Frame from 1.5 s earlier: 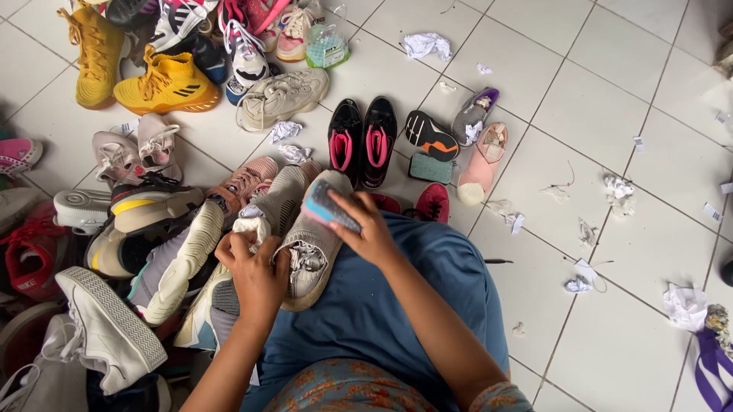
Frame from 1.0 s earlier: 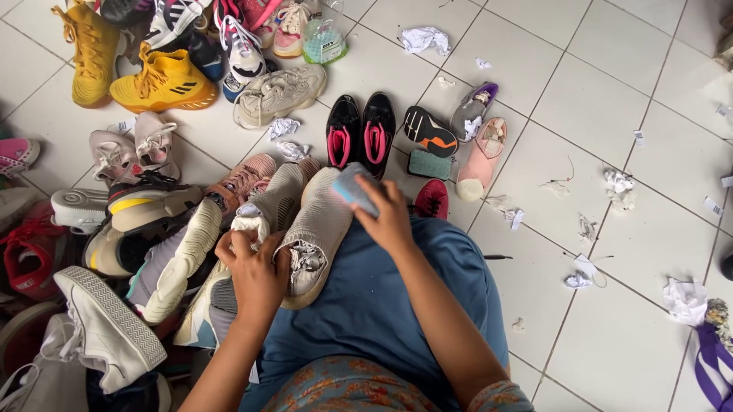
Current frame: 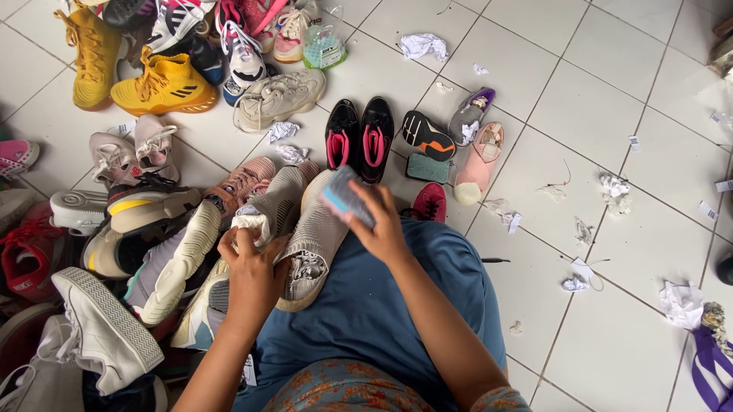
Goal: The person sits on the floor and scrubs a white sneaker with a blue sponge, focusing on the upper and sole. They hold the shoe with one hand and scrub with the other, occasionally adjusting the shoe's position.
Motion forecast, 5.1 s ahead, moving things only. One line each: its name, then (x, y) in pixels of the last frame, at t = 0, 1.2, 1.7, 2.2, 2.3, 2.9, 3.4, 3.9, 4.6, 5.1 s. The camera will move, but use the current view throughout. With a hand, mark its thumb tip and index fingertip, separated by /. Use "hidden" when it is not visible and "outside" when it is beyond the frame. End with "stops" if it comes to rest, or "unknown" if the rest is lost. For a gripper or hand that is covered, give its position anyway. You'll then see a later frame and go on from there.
blue and pink sponge: (347, 196) (362, 187) (355, 192) (337, 205) (332, 209) (351, 189) (369, 195) (346, 187) (348, 203) (350, 207)
left hand: (286, 266)/(285, 243) (291, 269)/(286, 244) (292, 269)/(284, 246) (291, 263)/(282, 245) (290, 261)/(282, 245) (288, 263)/(283, 243) (282, 259)/(276, 251) (282, 263)/(277, 252) (280, 265)/(261, 251) (287, 263)/(247, 224)
right hand: (348, 215)/(353, 185) (359, 202)/(366, 175) (353, 210)/(359, 179) (339, 227)/(341, 194) (332, 228)/(332, 198) (349, 206)/(353, 176) (369, 212)/(376, 183) (348, 203)/(350, 175) (350, 222)/(359, 192) (349, 225)/(360, 193)

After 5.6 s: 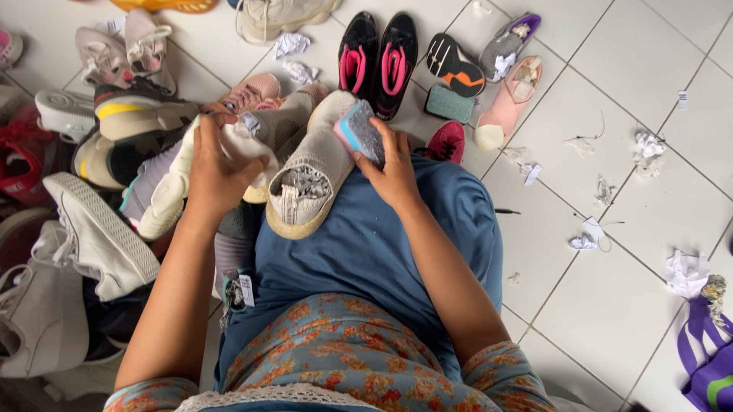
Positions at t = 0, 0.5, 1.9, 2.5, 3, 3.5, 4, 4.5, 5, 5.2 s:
left hand: (267, 159)/(231, 121) (253, 145)/(247, 120) (226, 116)/(234, 106) (219, 107)/(246, 120) (219, 98)/(220, 102) (223, 120)/(232, 106) (248, 147)/(234, 126) (246, 166)/(228, 140) (217, 157)/(215, 147) (222, 159)/(222, 149)

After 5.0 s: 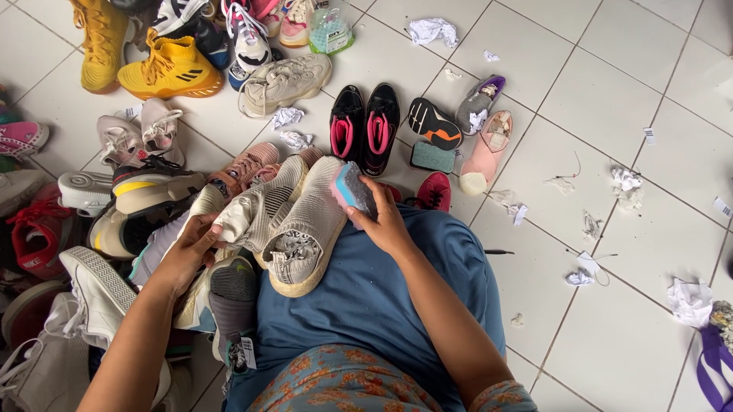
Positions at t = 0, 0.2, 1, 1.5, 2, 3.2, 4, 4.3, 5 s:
white knit sneaker: (306, 228) (306, 228) (306, 228) (306, 228) (306, 228) (316, 231) (317, 232) (318, 232) (311, 209)
striped knit sneaker with paper stuffing sticking out: (265, 211) (264, 211) (266, 208) (267, 204) (251, 227) stops
left hand: (220, 225)/(218, 216) (224, 227)/(224, 217) (254, 243)/(219, 218) (244, 246)/(210, 225) (238, 241)/(215, 230) (316, 250)/(294, 217) (312, 252)/(297, 228) (311, 248)/(296, 227) (285, 241)/(278, 213)

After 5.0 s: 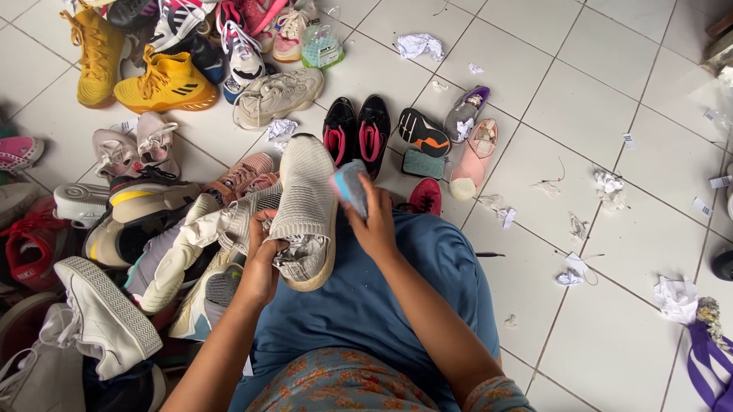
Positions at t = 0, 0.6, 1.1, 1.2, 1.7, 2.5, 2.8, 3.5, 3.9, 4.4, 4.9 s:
blue and pink sponge: (350, 189) (335, 200) (346, 192) (336, 203) (335, 199) (339, 197) (331, 202) (361, 206) (373, 194) (403, 133) (332, 189)
white knit sneaker: (305, 213) (298, 206) (293, 205) (292, 202) (287, 194) (282, 196) (277, 194) (296, 193) (317, 197) (330, 184) (316, 185)
left hand: (280, 244)/(272, 217) (275, 243)/(264, 214) (270, 241)/(257, 212) (273, 241)/(259, 211) (267, 237)/(249, 208) (259, 233)/(243, 211) (261, 231)/(243, 210) (275, 213)/(268, 200) (300, 216)/(301, 219) (335, 204)/(325, 204) (289, 160)/(287, 171)
right hand: (350, 205)/(362, 174) (336, 219)/(346, 187) (345, 210)/(358, 179) (335, 224)/(347, 189) (336, 219)/(346, 186) (340, 215)/(350, 183) (329, 221)/(338, 189) (362, 220)/(376, 189) (378, 204)/(383, 175) (408, 141)/(417, 111) (324, 211)/(341, 181)

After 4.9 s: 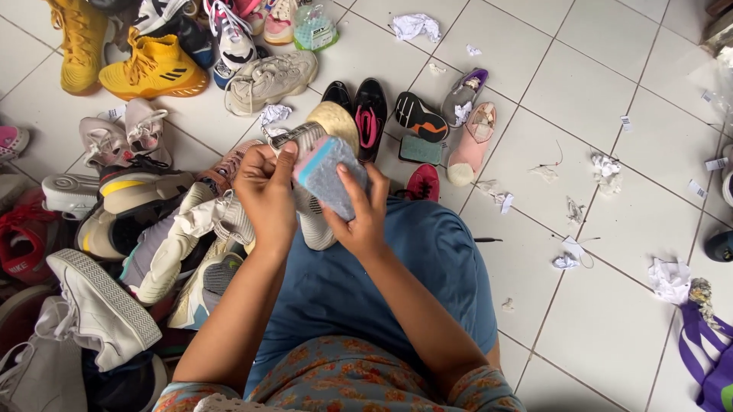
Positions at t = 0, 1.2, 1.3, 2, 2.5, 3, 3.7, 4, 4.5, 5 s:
blue and pink sponge: (331, 176) (323, 182) (335, 175) (334, 178) (357, 163) (337, 178) (313, 189) (303, 189) (323, 164) (363, 144)
white knit sneaker: (314, 172) (287, 163) (291, 165) (303, 166) (310, 172) (315, 171) (291, 162) (276, 155) (295, 159) (326, 170)
left hand: (286, 146)/(285, 158) (249, 143)/(248, 153) (248, 144)/(247, 154) (274, 150)/(272, 162) (281, 156)/(279, 170) (299, 160)/(293, 173) (262, 154)/(261, 165) (246, 146)/(246, 157) (274, 130)/(272, 142) (325, 116)/(322, 131)
right hand: (323, 198)/(341, 167) (319, 202)/(333, 171) (329, 194)/(346, 164) (326, 201)/(344, 168) (351, 181)/(370, 151) (329, 203)/(349, 166) (308, 214)/(325, 179) (299, 215)/(310, 179) (319, 183)/(332, 153) (359, 157)/(376, 134)

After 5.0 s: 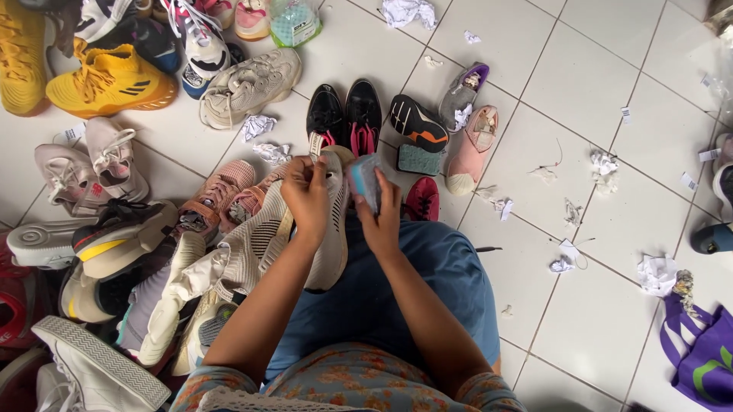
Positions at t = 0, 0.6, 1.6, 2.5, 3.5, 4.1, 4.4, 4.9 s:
blue and pink sponge: (364, 183) (360, 187) (334, 223) (389, 199) (343, 234) stops
white knit sneaker: (328, 217) (331, 218) (303, 212) (324, 229) (321, 267) (320, 263) (320, 268) (319, 259)
left hand: (321, 156)/(320, 175) (322, 163)/(321, 184) (276, 200)/(278, 212) (318, 251)/(311, 256) (345, 324)/(340, 319) (365, 335)/(341, 317) (371, 336)/(360, 300) (353, 303)/(355, 294)
right hand: (361, 197)/(378, 171) (355, 204)/(371, 175) (327, 248)/(347, 213) (380, 215)/(396, 186) (346, 249)/(346, 219) (342, 245)/(340, 216) stops

